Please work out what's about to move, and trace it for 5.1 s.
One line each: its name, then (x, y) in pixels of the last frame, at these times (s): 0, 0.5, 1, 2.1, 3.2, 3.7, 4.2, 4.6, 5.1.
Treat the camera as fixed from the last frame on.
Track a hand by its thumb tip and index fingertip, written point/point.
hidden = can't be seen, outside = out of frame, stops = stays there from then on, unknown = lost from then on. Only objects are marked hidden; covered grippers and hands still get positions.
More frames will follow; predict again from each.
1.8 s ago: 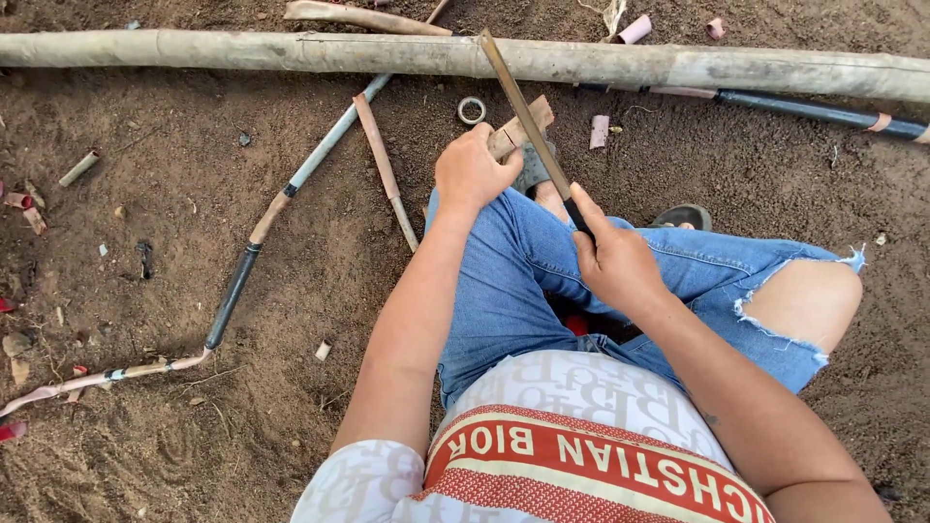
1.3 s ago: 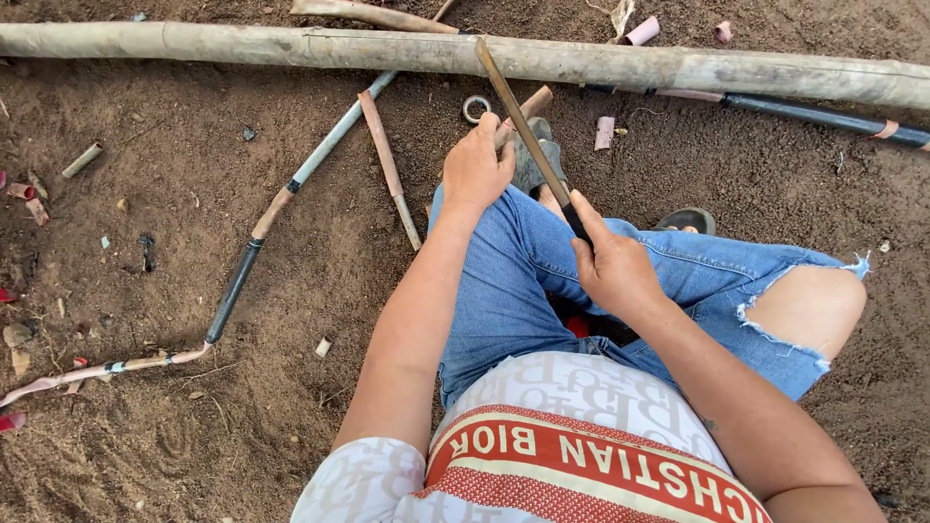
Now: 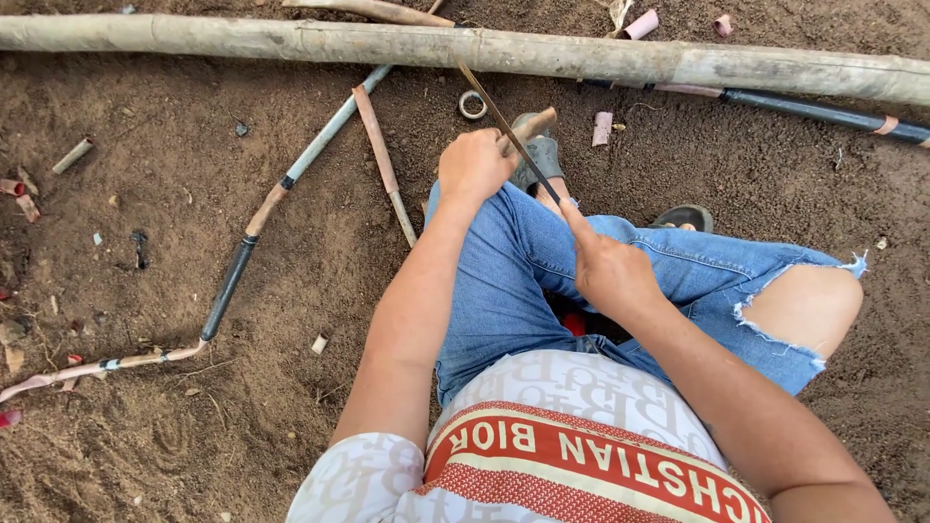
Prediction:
hacksaw blade with black taped handle: (517, 147) (521, 147) (517, 147) (519, 144) (535, 157) (543, 148) (532, 150) (528, 144) (527, 143)
left hand: (515, 159)/(500, 157) (510, 157)/(498, 154) (509, 166)/(503, 163) (510, 156)/(505, 161) (509, 151)/(499, 146) (518, 153)/(503, 126) (517, 153)/(505, 139) (516, 154)/(506, 143) (517, 153)/(505, 146)
right hand: (584, 247)/(564, 200) (585, 244)/(564, 198) (583, 236)/(559, 191) (573, 227)/(556, 185) (595, 260)/(586, 213) (596, 253)/(590, 203) (588, 251)/(575, 203) (588, 243)/(573, 195) (587, 242)/(572, 193)

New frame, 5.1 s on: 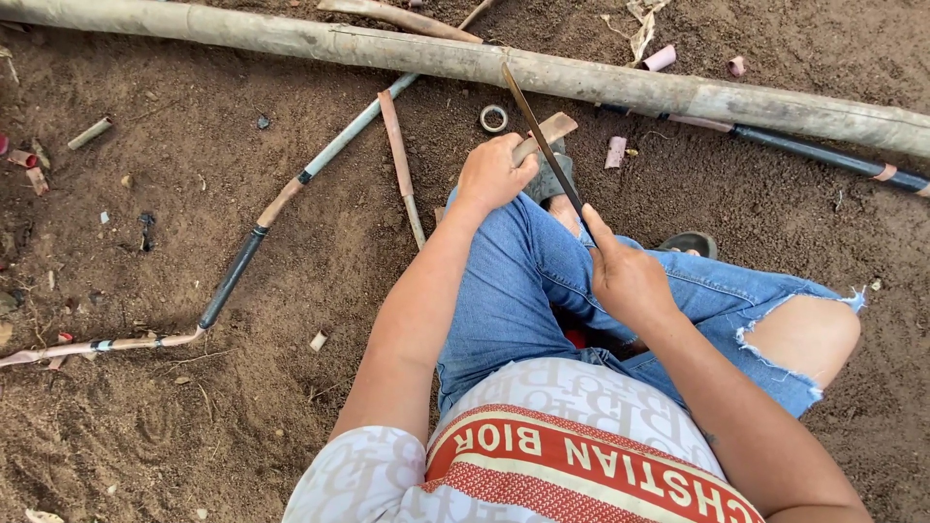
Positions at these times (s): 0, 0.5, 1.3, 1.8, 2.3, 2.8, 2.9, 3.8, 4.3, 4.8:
hacksaw blade with black taped handle: (546, 151) (549, 158) (550, 157) (550, 159) (556, 171) (559, 143) (561, 141) (568, 147) (539, 151) (539, 159)
short pinkish-tan hose piece: (536, 139) (537, 142) (539, 147) (541, 149) (554, 155) (546, 142) (550, 147) (539, 137) (546, 145) (540, 139)
left hand: (533, 160)/(521, 153) (533, 160)/(521, 159) (534, 165)/(521, 163) (535, 169)/(524, 163) (544, 185)/(534, 171) (543, 164)/(529, 162) (544, 169)/(531, 167) (527, 166)/(517, 148) (528, 171)/(522, 161) (530, 169)/(518, 159)
right hand: (598, 253)/(587, 203) (598, 261)/(587, 211) (597, 258)/(586, 209) (597, 262)/(586, 212) (608, 266)/(596, 216) (618, 235)/(605, 190) (621, 228)/(608, 185) (609, 256)/(610, 206) (595, 248)/(586, 204) (595, 256)/(582, 212)

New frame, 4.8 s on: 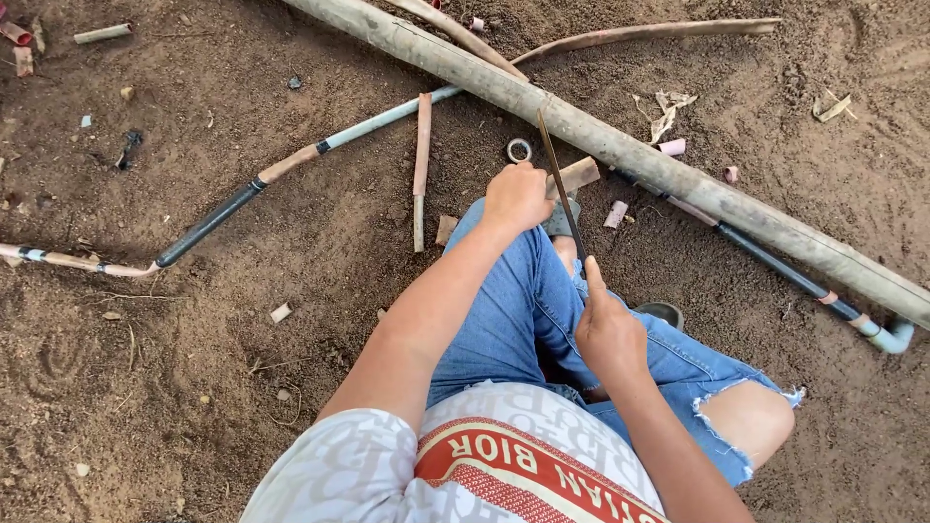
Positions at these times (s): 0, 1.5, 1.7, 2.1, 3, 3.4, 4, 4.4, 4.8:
hacksaw blade with black taped handle: (564, 198) (561, 180) (559, 176) (569, 175) (560, 204) (558, 200) stops
left hand: (548, 205)/(538, 193) (545, 180)/(528, 185) (542, 177)/(524, 182) (538, 183)/(527, 179) (538, 196)/(529, 192) (538, 190)/(528, 189) (534, 188)/(529, 186) (538, 184)/(528, 183) (541, 190)/(530, 185)
right hand: (592, 300)/(591, 257) (585, 277)/(577, 232) (584, 275)/(575, 229) (582, 278)/(584, 230) (569, 297)/(583, 275) (567, 287)/(580, 266) (572, 295)/(583, 278) (574, 293)/(587, 266) (571, 283)/(581, 265)

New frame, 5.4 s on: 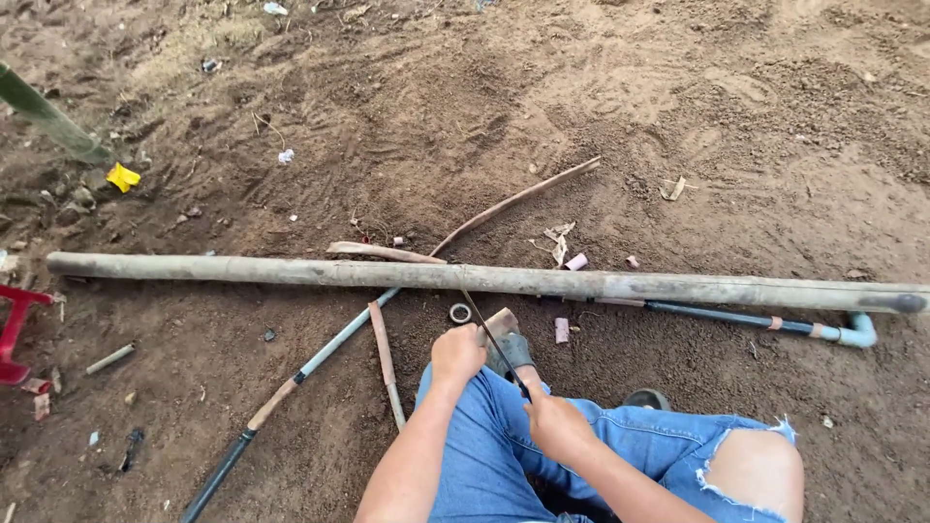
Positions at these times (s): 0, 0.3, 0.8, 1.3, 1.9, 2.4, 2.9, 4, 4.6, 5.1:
hacksaw blade with black taped handle: (496, 344) (490, 332) (493, 334) (486, 337) (487, 332) (502, 363) (504, 345) (527, 344) (506, 350) (494, 341)
left hand: (479, 344)/(472, 344) (484, 349)/(477, 349) (488, 351)/(480, 352) (485, 348)/(469, 351) (483, 343)/(471, 328) (486, 338)/(472, 320) (500, 353)/(489, 338) (488, 353)/(487, 340) (490, 355)/(482, 347) (490, 347)/(480, 345)
right hand: (528, 410)/(527, 373) (523, 401)/(521, 379) (526, 405)/(525, 379) (521, 406)/(526, 395) (525, 406)/(528, 389) (520, 403)/(522, 390) (533, 420)/(522, 409) (554, 428)/(539, 409) (554, 430)/(546, 396) (549, 431)/(534, 387)

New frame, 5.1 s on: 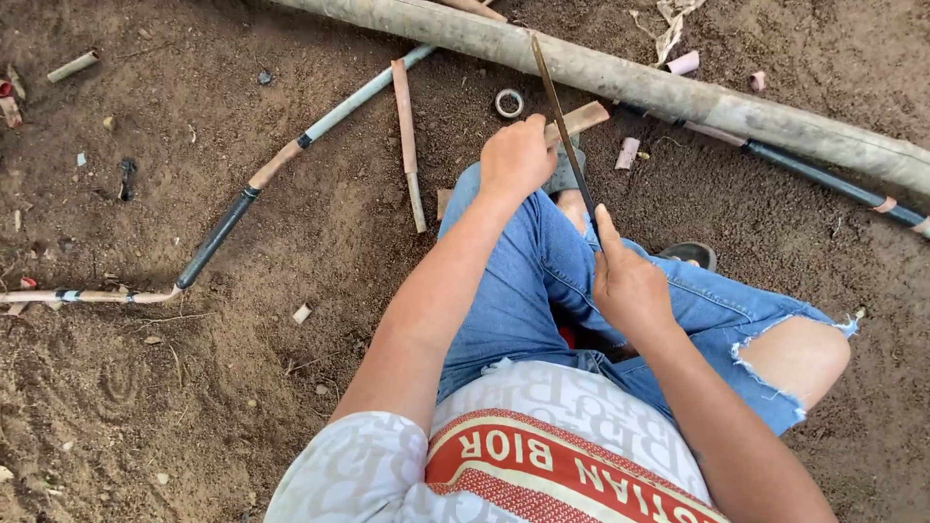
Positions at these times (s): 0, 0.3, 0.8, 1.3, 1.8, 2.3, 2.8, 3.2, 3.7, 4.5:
hacksaw blade with black taped handle: (565, 137) (562, 135) (562, 125) (566, 155) (559, 155) (560, 141) (562, 144) (561, 149) (567, 152) (553, 120)
right hand: (603, 256)/(601, 205) (603, 255)/(597, 205) (595, 243)/(597, 189) (591, 261)/(595, 205) (584, 266)/(584, 211) (580, 233)/(586, 180) (590, 250)/(592, 190) (589, 257)/(594, 200) (599, 258)/(606, 202) (571, 211)/(573, 163)

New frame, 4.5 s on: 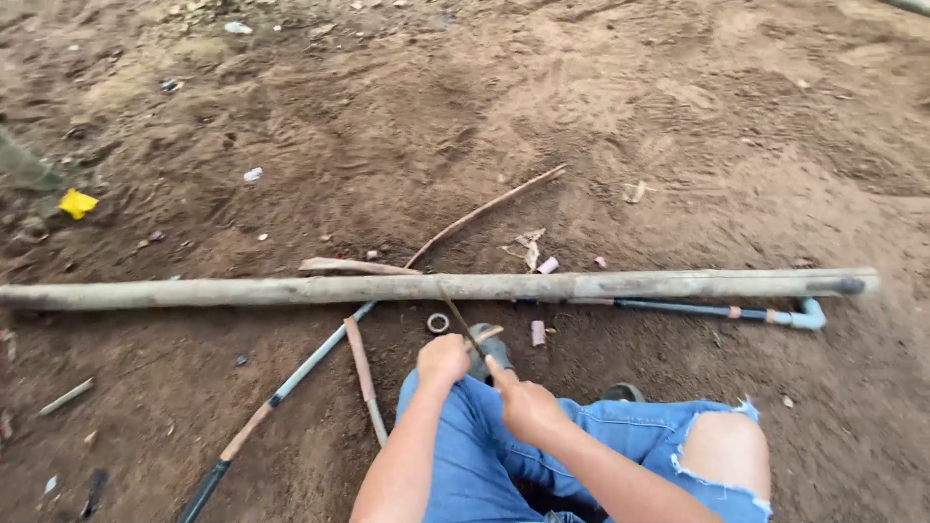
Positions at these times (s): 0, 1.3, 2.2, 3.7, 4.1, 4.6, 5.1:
hacksaw blade with black taped handle: (468, 334) (485, 360) (493, 353) (468, 344) (466, 344) (468, 347) (478, 334)
short pinkish-tan hose piece: (478, 338) (474, 337) (464, 320) (464, 323) (465, 326) stops
left hand: (466, 351)/(458, 358) (461, 357)/(455, 358) (445, 318)/(454, 338) (444, 325)/(444, 339) (445, 327)/(445, 342) (439, 328)/(440, 345) (450, 332)/(452, 331)
right hand: (502, 396)/(492, 360) (533, 433)/(519, 384) (534, 436)/(527, 388) (522, 424)/(504, 379) (519, 426)/(499, 380) (518, 428)/(497, 378) (521, 413)/(508, 369)

